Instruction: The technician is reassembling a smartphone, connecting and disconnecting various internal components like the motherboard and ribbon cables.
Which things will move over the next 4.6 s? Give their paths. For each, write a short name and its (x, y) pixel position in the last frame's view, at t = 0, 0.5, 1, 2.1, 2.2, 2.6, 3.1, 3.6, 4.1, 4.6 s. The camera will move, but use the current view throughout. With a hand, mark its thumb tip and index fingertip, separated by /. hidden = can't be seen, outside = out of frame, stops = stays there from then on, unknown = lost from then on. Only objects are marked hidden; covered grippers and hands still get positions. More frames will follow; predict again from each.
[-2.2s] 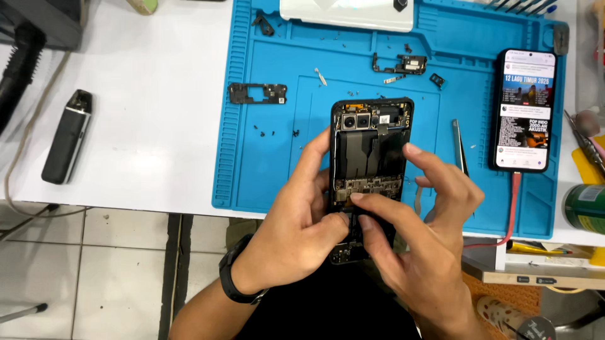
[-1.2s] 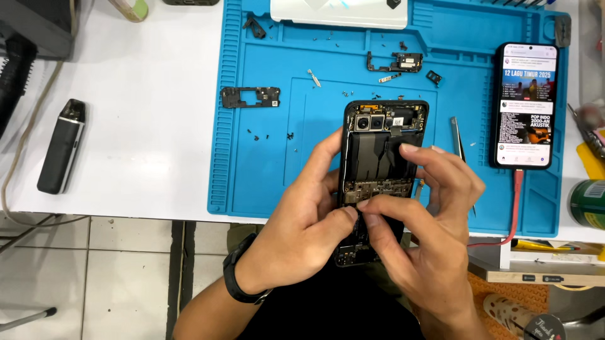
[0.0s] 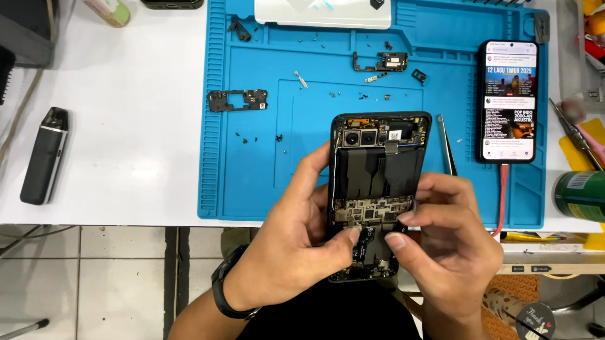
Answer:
opened black smartphone: (376, 196) (376, 202) (373, 202) (341, 182) (341, 184) (345, 188) stops
small motherboard: (373, 211) (373, 218) (369, 218) (346, 195) (346, 197) (350, 201) (347, 201) (346, 202) stops
left hand: (359, 230)/(345, 140) (356, 238)/(345, 143) (355, 237)/(350, 157) (338, 214)/(324, 145) (338, 215)/(324, 145) (339, 219)/(325, 146) (337, 220)/(325, 147) (335, 224)/(323, 146) (333, 224)/(324, 150) (330, 224)/(325, 151)
right hand: (393, 234)/(411, 216) (409, 250)/(431, 248) (410, 254)/(425, 242) (410, 260)/(390, 185) (416, 261)/(390, 187) (428, 265)/(391, 194) stops

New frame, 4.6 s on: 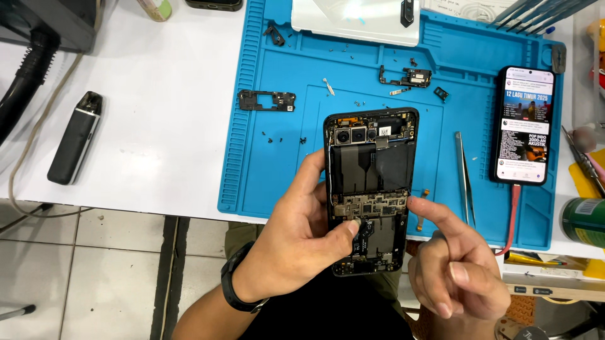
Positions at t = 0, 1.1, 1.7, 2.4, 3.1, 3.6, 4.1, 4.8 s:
opened black smartphone: (370, 192) (384, 197) (379, 199) (380, 203) (382, 206) (378, 204) (377, 205) (360, 189)
small motherboard: (370, 205) (382, 212) (378, 212) (369, 219) (389, 248) (434, 245) (464, 238) (391, 245)
left hand: (358, 222)/(354, 153) (367, 230)/(366, 157) (365, 229)/(365, 158) (364, 235)/(365, 153) (367, 237)/(369, 154) (365, 229)/(361, 153) (361, 229)/(360, 154) (349, 212)/(346, 143)
right hand: (451, 269)/(410, 203) (414, 209)/(420, 210) (424, 219)/(429, 212) (380, 225)/(381, 208) (405, 250)/(416, 246) (451, 250)/(456, 245) (468, 231)/(488, 236) (392, 256)/(403, 255)

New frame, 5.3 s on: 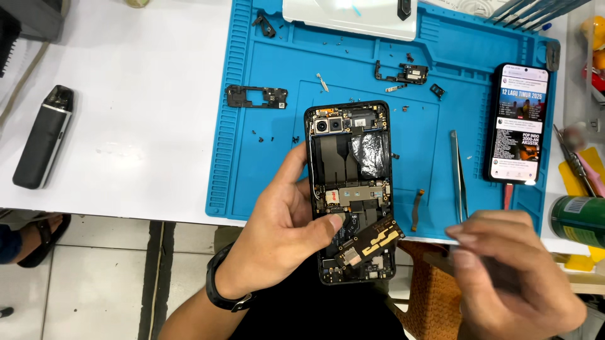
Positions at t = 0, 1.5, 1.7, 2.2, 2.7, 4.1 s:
opened black smartphone: (352, 192) (354, 212) (360, 229) (358, 245) (350, 249) (365, 238)
small motherboard: (370, 244) (364, 263) (359, 281) (349, 296) (343, 301) (350, 290)
curved gray ribbon cable: (416, 210) (465, 229) (443, 215) (409, 229) (387, 242) (387, 224)
left hand: (343, 215)/(334, 142) (343, 212)/(345, 157) (349, 219)/(347, 164) (355, 226)/(359, 186) (355, 238)/(358, 185) (368, 242)/(359, 183)
right hand: (452, 247)/(459, 242) (486, 228)/(505, 225) (473, 226)/(495, 223) (437, 235)/(425, 221) (414, 236)/(395, 241) (404, 225)/(411, 162)

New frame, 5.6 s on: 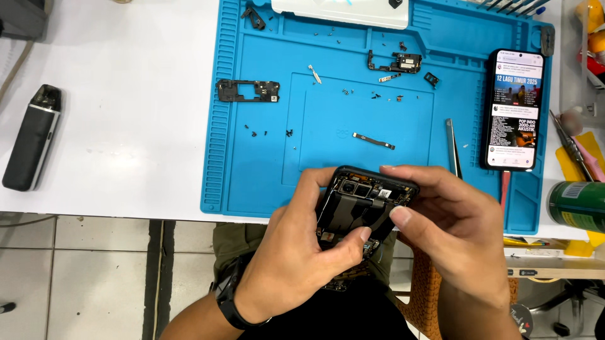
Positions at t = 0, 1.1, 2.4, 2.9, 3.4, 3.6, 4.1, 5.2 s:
opened black smartphone: (357, 229) (358, 230) (352, 236) (338, 209) (329, 187) (334, 187) (364, 223) (376, 200)
small motherboard: (350, 278) (355, 280) (354, 292) (372, 266) (387, 229) (402, 222) (428, 209) (412, 183)
curved gray ribbon cable: (383, 216) (373, 209) (377, 212) (354, 176) (340, 154) (339, 154) (337, 205) hidden
left hand: (363, 232)/(348, 182) (363, 233)/(347, 178) (361, 228)/(348, 179) (345, 192)/(325, 154) (321, 181)/(307, 144) (317, 181)/(309, 141) (320, 206)/(326, 157) (341, 205)/(342, 179)
right hand: (391, 213)/(388, 171) (391, 193)/(387, 175) (387, 193)/(381, 173) (383, 229)/(385, 181) (389, 233)/(385, 181) (401, 227)/(398, 181) (437, 212)/(439, 175) (414, 193)/(449, 130)

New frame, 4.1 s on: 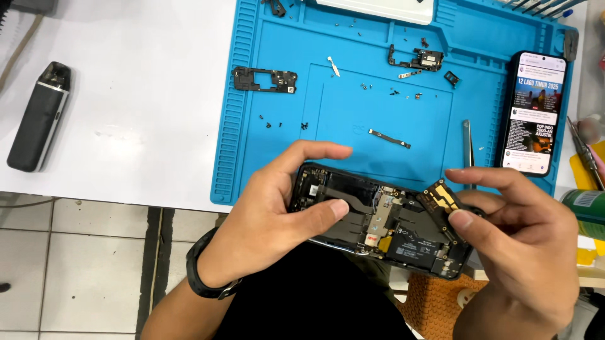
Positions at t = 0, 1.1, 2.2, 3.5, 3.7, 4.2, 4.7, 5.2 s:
opened black smartphone: (381, 221) (395, 198) (403, 192) (416, 189) (416, 185) (415, 185) (412, 186) (403, 184)
small motherboard: (444, 210) (431, 183) (425, 167) (433, 172) (432, 168) (430, 161) (427, 153) (419, 146)
curved gray ribbon cable: (354, 201) hidden hidden hidden hidden hidden (386, 238) (379, 234)
left hand: (342, 201)/(348, 152) (361, 201)/(362, 175) (370, 213)/(373, 184) (382, 224)/(386, 188) (380, 221)/(385, 183) (380, 223)/(385, 185) (367, 225)/(383, 174) (361, 217)/(374, 168)
right hand: (453, 213)/(457, 176) (434, 193)/(473, 131) (415, 218)/(482, 137) (398, 208)/(498, 131) (397, 205)/(499, 125) (401, 207)/(487, 115) (427, 206)/(504, 112) (466, 197)/(489, 123)

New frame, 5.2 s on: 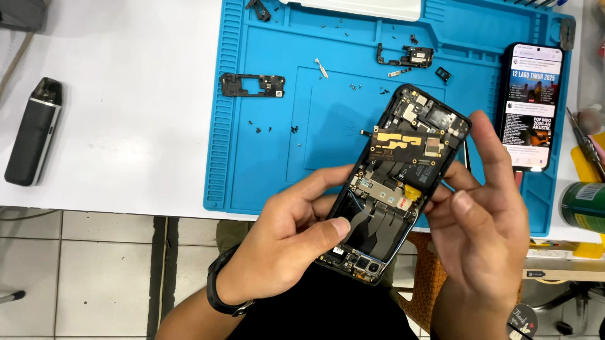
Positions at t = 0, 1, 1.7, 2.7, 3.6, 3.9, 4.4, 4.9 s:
opened black smartphone: (392, 185) (341, 151) (354, 200) (368, 207) (369, 202) stops
small motherboard: (406, 145) (392, 185) (369, 249) (408, 193) (385, 218) (383, 213) (380, 221) (379, 232)
curved gray ribbon cable: (370, 236) (333, 115) (373, 153) (392, 157) (392, 166) stops
left hand: (349, 220)/(363, 169) (330, 199)/(324, 134) (344, 226)/(352, 159) (359, 240)/(365, 168) (364, 236)/(359, 152) (350, 232)/(361, 159) (337, 233)/(356, 157) (332, 227)/(357, 157)
right hand: (456, 196)/(479, 119) (408, 234)/(389, 192) (411, 246)/(401, 221) (438, 215)/(439, 211) (425, 222)/(428, 218) (425, 216)/(428, 214) (423, 219)/(425, 215) (420, 226)/(420, 221)

